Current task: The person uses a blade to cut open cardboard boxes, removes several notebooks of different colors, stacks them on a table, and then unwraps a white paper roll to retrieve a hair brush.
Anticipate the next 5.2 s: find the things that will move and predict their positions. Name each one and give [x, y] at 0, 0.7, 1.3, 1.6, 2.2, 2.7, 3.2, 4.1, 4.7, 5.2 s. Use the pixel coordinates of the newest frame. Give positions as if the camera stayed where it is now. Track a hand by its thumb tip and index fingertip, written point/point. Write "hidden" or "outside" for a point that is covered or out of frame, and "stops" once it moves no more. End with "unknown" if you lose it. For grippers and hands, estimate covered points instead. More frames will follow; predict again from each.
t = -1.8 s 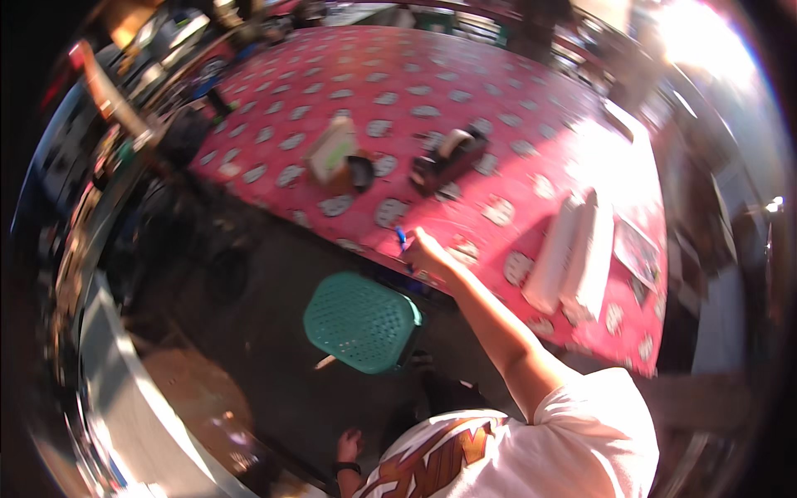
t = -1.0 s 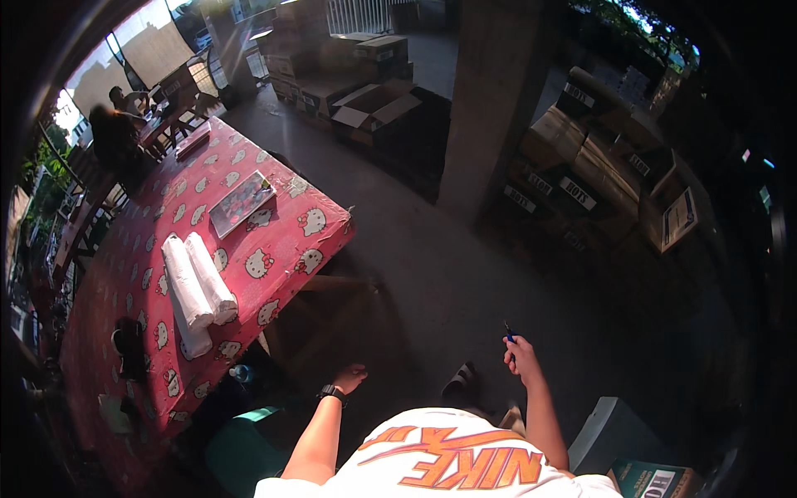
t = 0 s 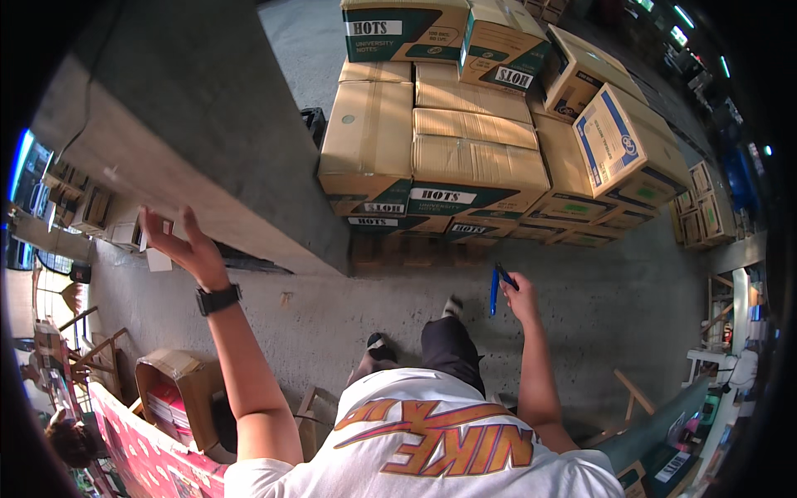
blue-handled cutting pliers: [499, 285] [417, 159] [516, 164] [576, 190] [563, 284] [566, 215] [546, 164] [567, 156] [421, 121] [425, 102]
taped cardboard notebook box: [476, 172] [476, 172] [476, 172] [476, 172] [476, 172] [483, 155] [482, 155] [487, 150] [477, 149] [475, 139]
left hand: [186, 208]/[148, 210] [186, 161]/[152, 199] [178, 172]/[154, 213] [273, 143]/[241, 148] [488, 162]/[471, 155] [486, 156]/[483, 148] [533, 168]/[519, 161] [515, 152]/[509, 131] [479, 141]/[472, 138] [491, 155]/[479, 151]
right hand: [502, 283]/[503, 280] [423, 154]/[428, 155] [519, 160]/[521, 160] [580, 187]/[583, 190] [567, 285]/[570, 287] [571, 212]/[571, 213] [546, 169]/[547, 178] [568, 158]/[562, 164] [433, 123]/[429, 125] [430, 109]/[432, 112]

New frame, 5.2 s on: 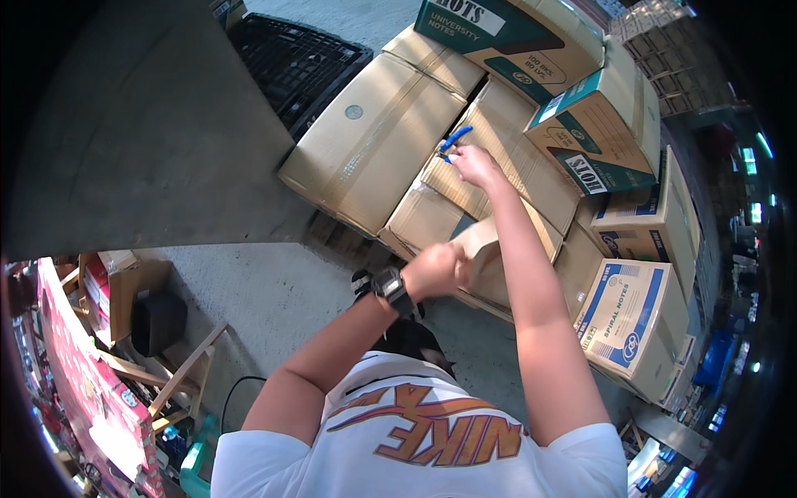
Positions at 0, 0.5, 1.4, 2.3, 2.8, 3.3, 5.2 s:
blue-handled cutting pliers: [451, 146] [449, 156] [424, 140] [408, 170] [558, 173] [588, 311] [547, 325]
taped cardboard notebook box: [473, 234] [469, 233] [466, 237] [459, 239] [471, 235] [491, 237] [468, 238]
left hand: [468, 280]/[462, 262] [454, 181]/[452, 191] [450, 188]/[457, 192] [441, 187]/[447, 192] [442, 185]/[443, 188] [504, 103]/[502, 113] [357, 193]/[358, 178]
right hand: [450, 160]/[453, 161] [455, 165]/[456, 164] [433, 161]/[433, 159] [417, 153]/[414, 150] [548, 179]/[540, 173] [583, 315]/[577, 311] [542, 326]/[539, 329]

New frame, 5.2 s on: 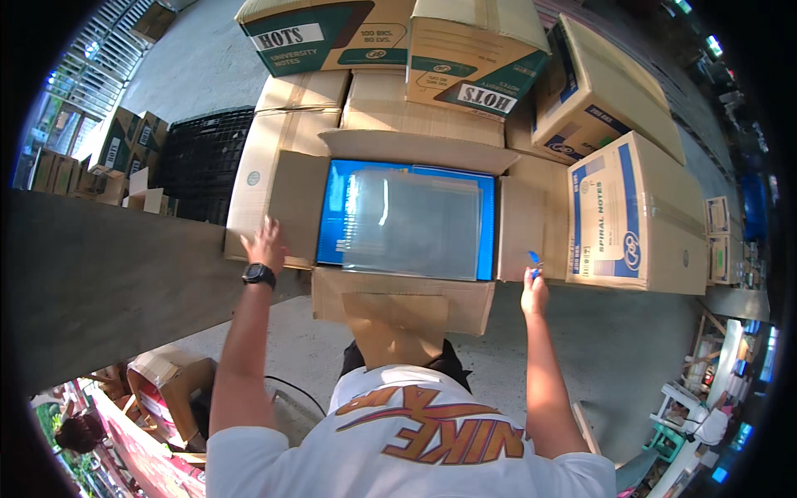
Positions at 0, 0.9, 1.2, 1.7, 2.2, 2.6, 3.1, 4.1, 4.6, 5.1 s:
blue-handled cutting pliers: [536, 265] [553, 306] [551, 302] [462, 341] [420, 405] [291, 493] outside [201, 497] [189, 496] outside
stack of clear plastic sleeves: [412, 224] [409, 225] [263, 209] [178, 232] [338, 362] [317, 452] outside outside outside outside
left hand: [286, 241]/[281, 228] [393, 259]/[399, 253] [190, 253]/[192, 244] [173, 268]/[175, 263] [264, 377]/[269, 369] [284, 453]/[284, 444] outside outside outside outside
right hand: [528, 270]/[531, 273] [540, 306]/[533, 305] [539, 297]/[531, 298] [458, 332]/[457, 329] [400, 392]/[384, 365] [362, 435]/[351, 405] [242, 496]/[234, 492] [211, 492]/[213, 494] [198, 493]/[193, 488] outside

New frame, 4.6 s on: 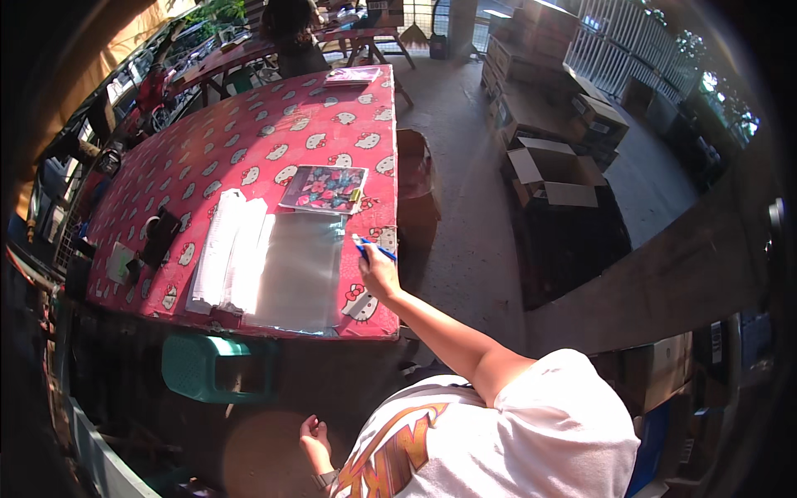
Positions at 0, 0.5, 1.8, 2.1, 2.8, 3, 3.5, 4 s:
blue-handled cutting pliers: [372, 250] [301, 284] [498, 434] hidden hidden hidden hidden hidden
left hand: [321, 424]/[313, 416] [328, 425]/[318, 416] [570, 487]/[574, 478] [639, 445]/[642, 440] [619, 433]/[621, 429] [620, 441]/[621, 437] [611, 456]/[612, 452] [619, 454]/[622, 451]
right hand: [360, 260]/[363, 248] [313, 304]/[306, 297] unknown

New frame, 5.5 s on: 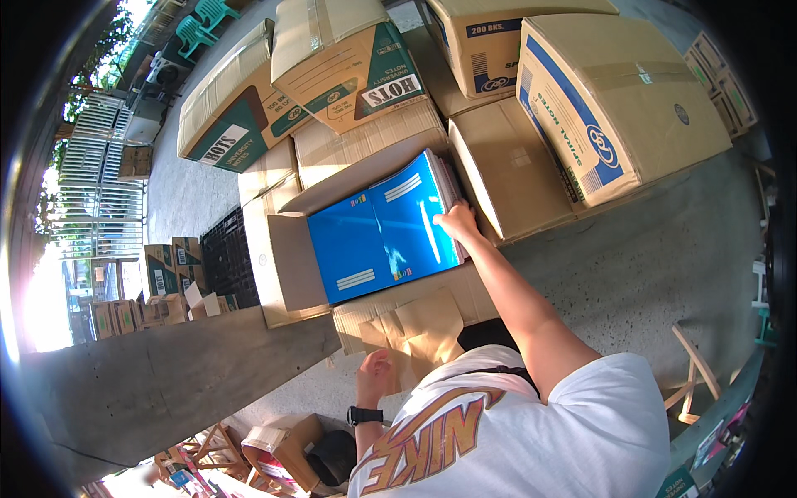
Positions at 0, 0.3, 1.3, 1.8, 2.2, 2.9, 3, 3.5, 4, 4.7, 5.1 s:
stack of spiral notebooks with blue top cover: [416, 217] [415, 217] [415, 218] [417, 219] [417, 219] [411, 203] [408, 207] [404, 203] [400, 204] [413, 202] [416, 199]
left hand: [390, 362]/[386, 352] [391, 361]/[387, 350] [394, 358]/[389, 350] [395, 360]/[390, 351] [394, 359]/[389, 350] [474, 251]/[475, 239] [458, 260]/[455, 249] [445, 260]/[455, 235] [441, 258]/[450, 237] [448, 251]/[449, 242] [463, 241]/[461, 237]
right hand: [436, 219]/[451, 210] [438, 218]/[451, 214] [438, 217]/[453, 221] [439, 219]/[452, 211] [438, 219]/[458, 210] [454, 210]/[449, 204] [450, 210]/[448, 205] [443, 197]/[431, 208] [440, 197]/[435, 204] [452, 206]/[457, 204] [478, 210]/[473, 212]

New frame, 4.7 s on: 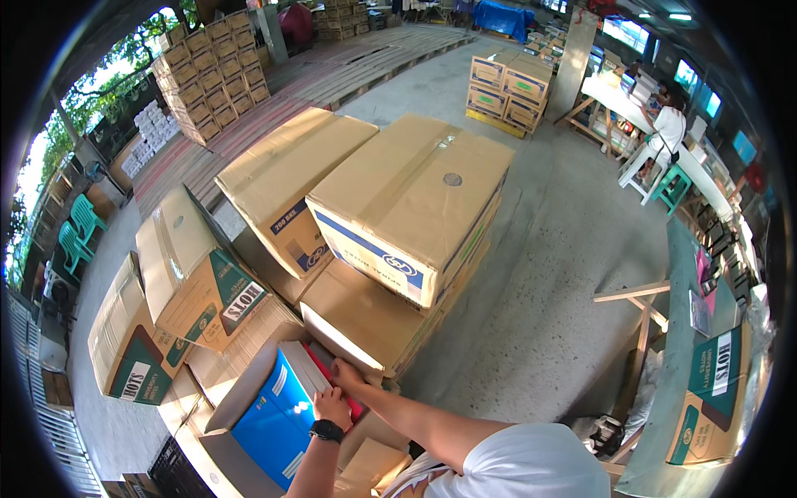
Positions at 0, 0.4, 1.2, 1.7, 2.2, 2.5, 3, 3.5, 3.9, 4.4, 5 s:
stack of spiral notebooks with blue top cover: [296, 391] [297, 388] [314, 396] [317, 391] [320, 443] outside hidden hidden hidden hidden hidden
left hand: [346, 411]/[342, 405] [349, 398]/[346, 396] [380, 464]/[368, 447] [364, 492]/[348, 483] [285, 494]/[297, 453] outside unknown
right hand: [329, 376]/[332, 372] [351, 367]/[348, 371] [320, 384]/[326, 382] [327, 381]/[326, 374] [367, 430]/[343, 408] outside unknown

